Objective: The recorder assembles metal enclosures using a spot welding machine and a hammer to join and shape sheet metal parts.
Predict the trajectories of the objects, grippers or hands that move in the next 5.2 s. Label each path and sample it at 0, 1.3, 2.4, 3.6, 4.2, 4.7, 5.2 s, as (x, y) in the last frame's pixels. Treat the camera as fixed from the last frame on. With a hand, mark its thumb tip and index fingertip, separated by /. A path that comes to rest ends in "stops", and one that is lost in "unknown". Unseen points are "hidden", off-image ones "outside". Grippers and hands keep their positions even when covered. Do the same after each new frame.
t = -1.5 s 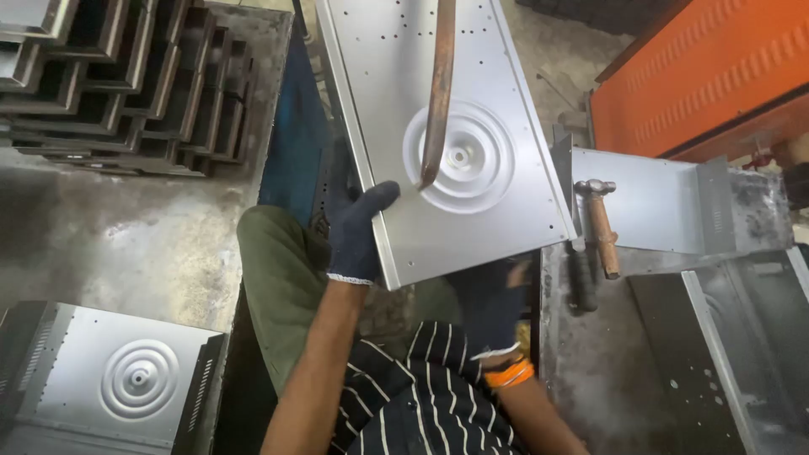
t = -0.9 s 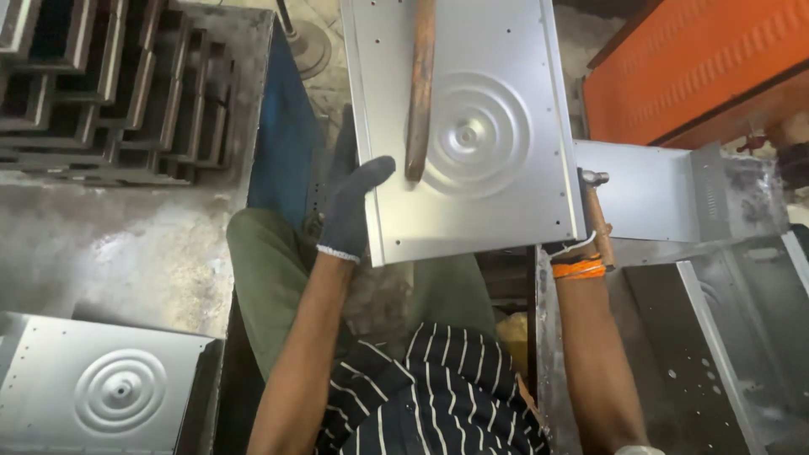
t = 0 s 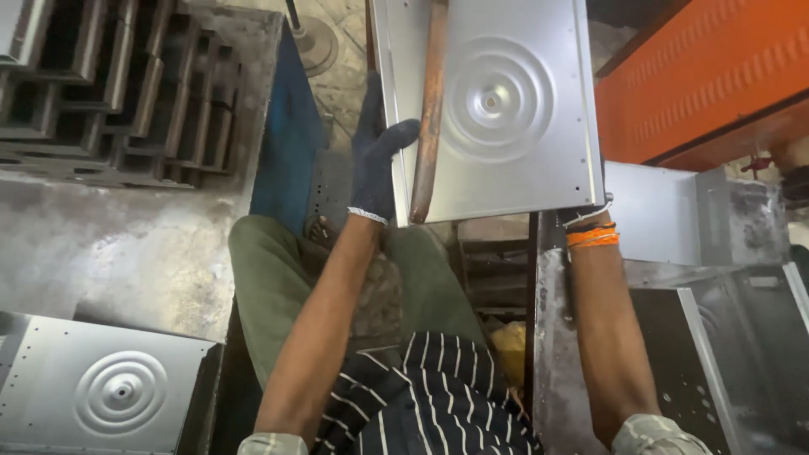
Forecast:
sheet metal enclosure with embossed rings: (488, 88) (401, 137) (528, 132) (552, 130) (496, 132) (454, 124) (461, 123)
left hand: (412, 134)/(384, 76) (224, 209)/(220, 185) (401, 165)/(384, 123) (437, 239)/(418, 209) (411, 227)/(364, 154) (369, 220)/(307, 141) (249, 164)/(269, 108)
right hand: (574, 145)/(563, 136) (524, 195)/(506, 184) (652, 175)/(629, 158) (678, 162)/(663, 125) (622, 160)/(597, 153) (584, 156)/(564, 153) (590, 161)/(573, 162)

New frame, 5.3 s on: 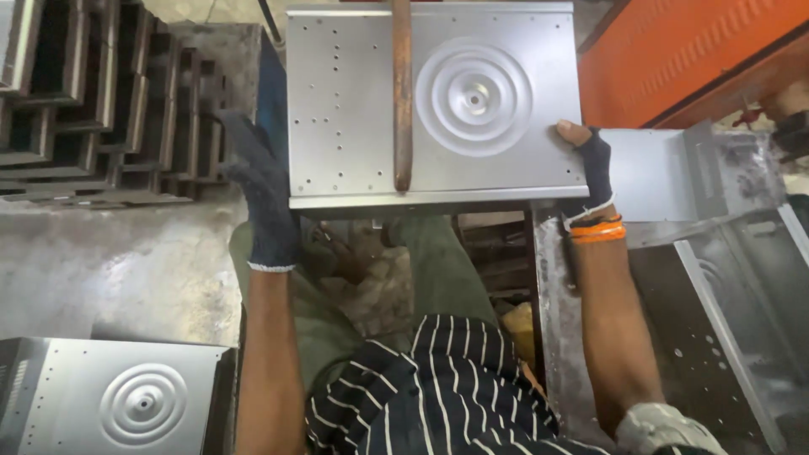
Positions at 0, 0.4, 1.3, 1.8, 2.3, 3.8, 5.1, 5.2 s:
sheet metal enclosure with embossed rings: (434, 107) (436, 108) (422, 101) (372, 116) (339, 111) (455, 143) (434, 176) (436, 172)
left hand: (224, 173)/(233, 116) (287, 159)/(284, 131) (289, 167)/(278, 138) (241, 194)/(249, 176) (209, 186)/(205, 179) (323, 187)/(334, 176) (354, 184)/(335, 170) (354, 185)/(338, 170)
right hand: (567, 126)/(553, 131) (567, 127)/(564, 142) (555, 125)/(539, 129) (502, 127)/(484, 116) (471, 133)/(449, 117) (534, 209)/(529, 185) (596, 188)/(617, 182) (581, 200)/(594, 198)

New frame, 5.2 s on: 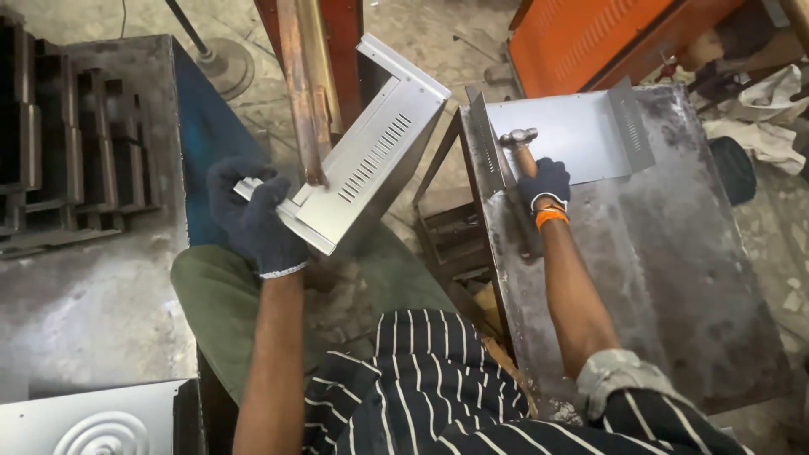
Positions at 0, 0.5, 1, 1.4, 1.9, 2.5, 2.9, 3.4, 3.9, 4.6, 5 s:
sheet metal enclosure with embossed rings: (363, 162) (356, 142) (354, 152) (352, 149) (354, 147) (361, 171) (359, 191) (365, 188) (367, 186) (372, 185) (371, 164)
ball-peen hammer with wooden handle: (527, 162) (444, 252) (349, 309) (360, 293) (367, 277) (514, 171) (473, 183) stops
left hand: (279, 185)/(257, 171) (278, 185)/(255, 176) (274, 190)/(253, 184) (270, 192)/(249, 184) (273, 189)/(250, 181) (268, 168)/(258, 157) (272, 150)/(273, 145) (266, 134)/(276, 142) (274, 137)/(285, 138) (280, 139)/(288, 140) (273, 116)/(284, 117)
right hand: (525, 171)/(538, 168) (468, 209)/(466, 209) (340, 313)/(335, 283) (377, 280)/(363, 272) (368, 266)/(370, 270) (519, 153)/(526, 143) (355, 159)/(366, 153) (339, 129)/(378, 148) (345, 128)/(386, 145) (346, 133)/(387, 150) (343, 107)/(377, 124)

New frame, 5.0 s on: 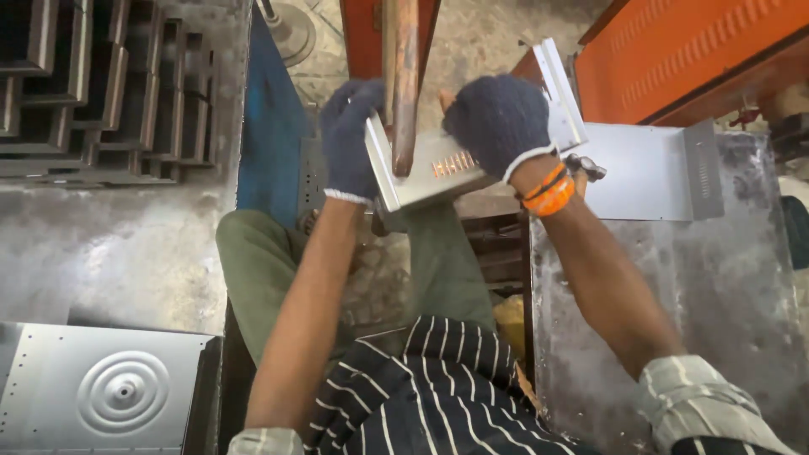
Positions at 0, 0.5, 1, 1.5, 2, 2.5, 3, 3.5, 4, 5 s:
sheet metal enclosure with embossed rings: (455, 158) (445, 146) (452, 167) (405, 282) (370, 275) (299, 187) (299, 172) (302, 170) (315, 145) (318, 140)
left hand: (371, 93)/(380, 95) (367, 86)/(373, 97) (369, 103)/(377, 104) (216, 200)/(247, 178) (249, 218)/(255, 266) (355, 118)/(318, 161) (347, 107)/(318, 143) (351, 106)/(319, 145) (361, 91)/(330, 129) (369, 97)/(344, 111)
right hand: (442, 95)/(468, 119) (434, 91)/(465, 111) (437, 116)/(470, 134) (504, 200)/(503, 247) (497, 205)/(494, 182) (427, 118)/(425, 150) (425, 115)/(414, 131) (426, 108)/(420, 137) (433, 88)/(416, 106) (444, 97)/(439, 120)

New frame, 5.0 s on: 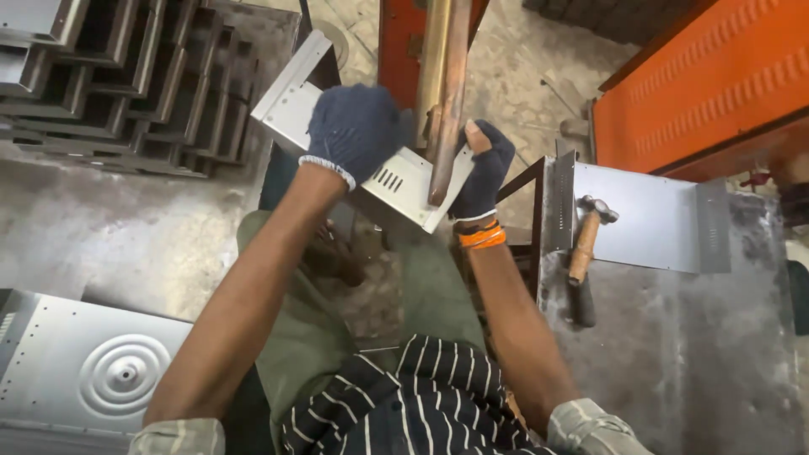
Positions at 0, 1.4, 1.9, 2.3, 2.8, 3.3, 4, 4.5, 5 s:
sheet metal enclosure with embossed rings: (367, 158) (791, 362) (750, 389) (756, 420) (756, 420) (756, 420) (756, 420) (756, 420) hidden
vented sheet metal shell with embossed rings: (99, 373) (99, 373) (99, 373) (99, 373) (99, 373) (99, 373) (45, 406) (30, 404) (22, 449)
left hand: (404, 122)/(379, 132) (599, 351)/(599, 332) (532, 318)/(533, 307) (532, 312)/(535, 307) (533, 325)/(539, 318) (428, 283)/(426, 275) (155, 429)/outside (67, 407)/(32, 433) outside
right hand: (472, 128)/(464, 148) (786, 330)/(775, 360) (736, 348)/(721, 376) (639, 286)/(650, 277) (558, 216)/(563, 218) (458, 222)/(464, 217) (247, 333)/(250, 324) (195, 380)/(140, 328) (186, 385)/(156, 343)

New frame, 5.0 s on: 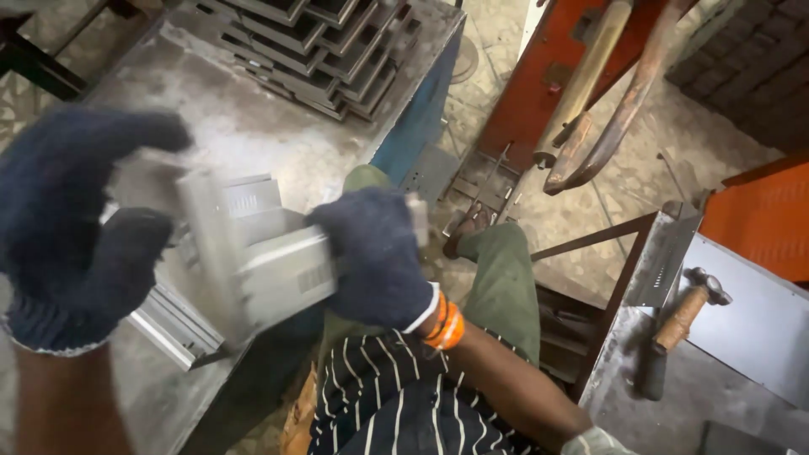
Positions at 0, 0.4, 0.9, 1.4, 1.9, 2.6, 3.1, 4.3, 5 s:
vented sheet metal shell with embossed rings: (240, 253) (470, 88) outside (661, 157) (605, 156) (588, 136) (602, 163) (623, 169) (631, 163)
narrow metal panel with holes: hidden hidden hidden hidden hidden outside (314, 45) (360, 207) (396, 239)
left hand: (163, 193)/(162, 160) (416, 207)/(429, 207) (631, 294)/(633, 271) (536, 259)/(536, 250) (452, 154)/(451, 154) outside (226, 139)/(230, 120) (382, 196)/(347, 201) (386, 201)/(393, 196)
right hand: (304, 275)/(307, 227) (508, 207)/(519, 187) (649, 307)/(612, 279) (559, 271)/(565, 251) (517, 271)/(518, 250) (512, 290)/(505, 271) (517, 274)/(500, 257) (528, 274)/(520, 261) (538, 276)/(537, 259)

